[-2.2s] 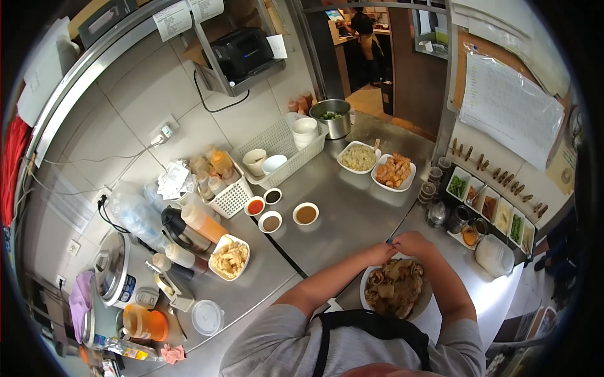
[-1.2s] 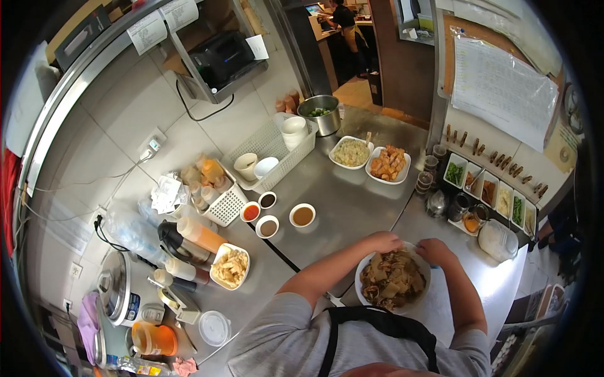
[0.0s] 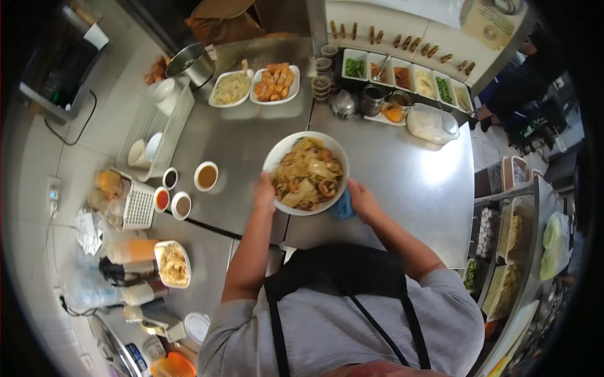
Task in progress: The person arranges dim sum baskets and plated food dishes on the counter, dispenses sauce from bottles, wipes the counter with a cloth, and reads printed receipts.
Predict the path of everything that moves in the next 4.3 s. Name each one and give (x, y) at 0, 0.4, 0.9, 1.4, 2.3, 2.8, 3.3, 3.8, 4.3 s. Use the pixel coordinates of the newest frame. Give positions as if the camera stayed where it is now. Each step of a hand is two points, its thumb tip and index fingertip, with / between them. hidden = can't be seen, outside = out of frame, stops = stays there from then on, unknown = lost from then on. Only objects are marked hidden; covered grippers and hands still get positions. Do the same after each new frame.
white bowl of stir-fried noodles: (306, 173) (264, 144) (252, 134) stops
squeeze bottle of dark red sauce: (143, 293) (143, 293) (143, 293) (141, 293) (114, 280) (189, 168) (193, 148) (188, 147) (170, 168)
left hand: (265, 171)/(271, 174) (230, 160)/(236, 160) (224, 156)/(228, 159) (136, 286)/(135, 307) (109, 276)/(98, 286) (192, 180)/(177, 156) (207, 150)/(206, 124) (199, 146)/(201, 123) (179, 168)/(161, 156)
right hand: (346, 181)/(340, 187) (353, 71)/(351, 70) (353, 71)/(357, 70) (315, 59)/(311, 56) (241, 108)/(237, 109) (251, 122)/(247, 119) (266, 104)/(262, 106) (268, 101)/(262, 100) (291, 140)/(291, 146)

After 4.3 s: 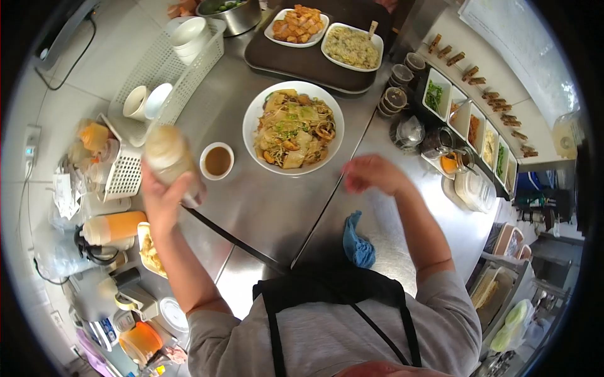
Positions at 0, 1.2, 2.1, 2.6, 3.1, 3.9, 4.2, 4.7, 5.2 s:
blue cloth: (357, 242) (402, 246) (433, 249) stops
squeeze bottle of dark red sauce: (174, 165) (119, 265) stops
printed paper receipt: hidden hidden outside (291, 196) (289, 194) (291, 196) (296, 197) stops
left hand: (188, 174)/(162, 143) (60, 246)/(51, 251) (85, 22)/(109, 22) (293, 218)/(289, 201) (294, 217)/(285, 200) (294, 218)/(284, 207) (294, 218)/(285, 206) (297, 220)/(285, 206) (300, 222)/(285, 205)
right hand: (348, 168)/(343, 171) (406, 251)/(403, 244) (488, 235)/(498, 226) (319, 202)/(311, 198) (303, 200)/(297, 201) (310, 203)/(303, 205) (321, 189)/(316, 191) (318, 199)/(312, 201) (353, 182)/(346, 181)

